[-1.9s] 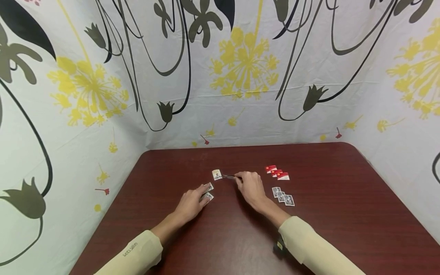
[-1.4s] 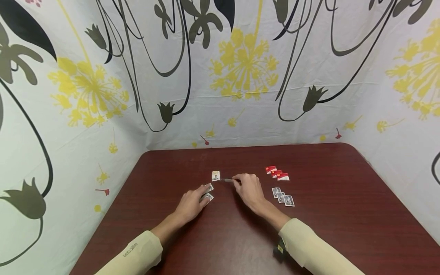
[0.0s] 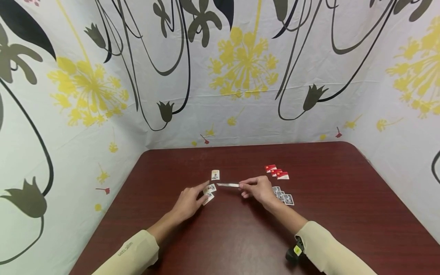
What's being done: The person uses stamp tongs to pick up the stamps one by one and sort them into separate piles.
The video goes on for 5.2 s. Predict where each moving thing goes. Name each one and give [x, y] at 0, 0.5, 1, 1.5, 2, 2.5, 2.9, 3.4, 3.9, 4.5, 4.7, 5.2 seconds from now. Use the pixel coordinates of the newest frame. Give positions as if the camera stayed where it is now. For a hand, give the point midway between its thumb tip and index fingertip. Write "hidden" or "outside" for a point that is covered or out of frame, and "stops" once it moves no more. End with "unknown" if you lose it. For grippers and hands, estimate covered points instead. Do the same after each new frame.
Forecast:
metal stamp tongs: [230, 185] [227, 190] [225, 191] [224, 191] [223, 191] [225, 192] [225, 191] [228, 191] [232, 197] [232, 198] [231, 197] [228, 194]
right hand: [244, 184] [240, 188] [238, 189] [235, 189] [235, 189] [235, 190] [236, 189] [240, 189] [245, 194] [245, 196] [245, 195] [241, 193]

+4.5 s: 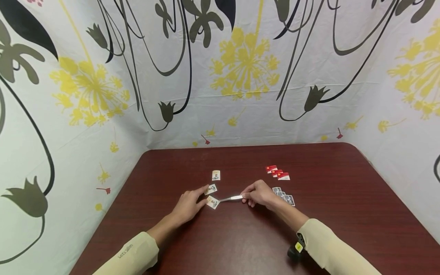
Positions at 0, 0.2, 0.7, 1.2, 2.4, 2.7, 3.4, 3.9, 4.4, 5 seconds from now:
right hand: [246, 197] [246, 196] [242, 193] [239, 193] [246, 197] [246, 197] [242, 195] [238, 192] stops

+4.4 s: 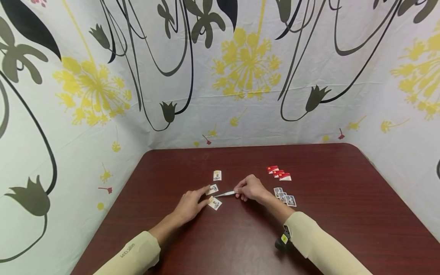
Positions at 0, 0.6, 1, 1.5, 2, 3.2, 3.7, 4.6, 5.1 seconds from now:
metal stamp tongs: [228, 194] [227, 194] [228, 195] [230, 197] [231, 198] [238, 179] [239, 176] stops
cream and white stamp: [214, 203] [215, 203] [214, 205] [213, 206] [213, 206] [221, 183] [221, 179] stops
right hand: [239, 191] [238, 191] [240, 192] [243, 195] [243, 196] [250, 179] [251, 176] stops

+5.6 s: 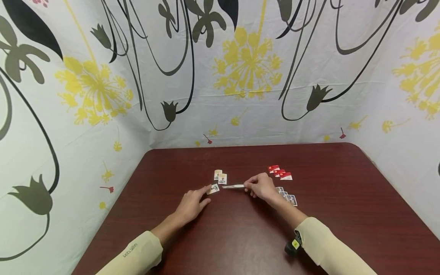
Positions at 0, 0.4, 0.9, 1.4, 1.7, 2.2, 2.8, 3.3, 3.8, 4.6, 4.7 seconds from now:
metal stamp tongs: [235, 186] [232, 186] [230, 186] [230, 186] [230, 186] [232, 185] [235, 187] [236, 191] [234, 195] [234, 191] [233, 190]
right hand: [249, 185] [245, 185] [242, 185] [242, 186] [242, 186] [244, 184] [247, 186] [248, 190] [246, 194] [246, 190] [246, 189]

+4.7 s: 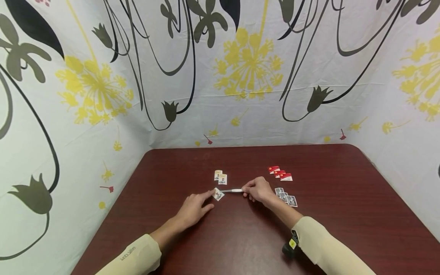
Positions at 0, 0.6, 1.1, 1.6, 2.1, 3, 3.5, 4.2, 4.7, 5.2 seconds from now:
metal stamp tongs: [234, 191] [231, 188] [231, 188] [232, 190] [232, 191] [235, 188] [239, 182] [242, 179] stops
cream and white stamp: [218, 194] [218, 194] [218, 194] [216, 196] [214, 196] [217, 194] [221, 187] [225, 184] stops
right hand: [247, 190] [244, 188] [243, 187] [244, 188] [244, 189] [247, 187] [251, 182] [255, 179] stops

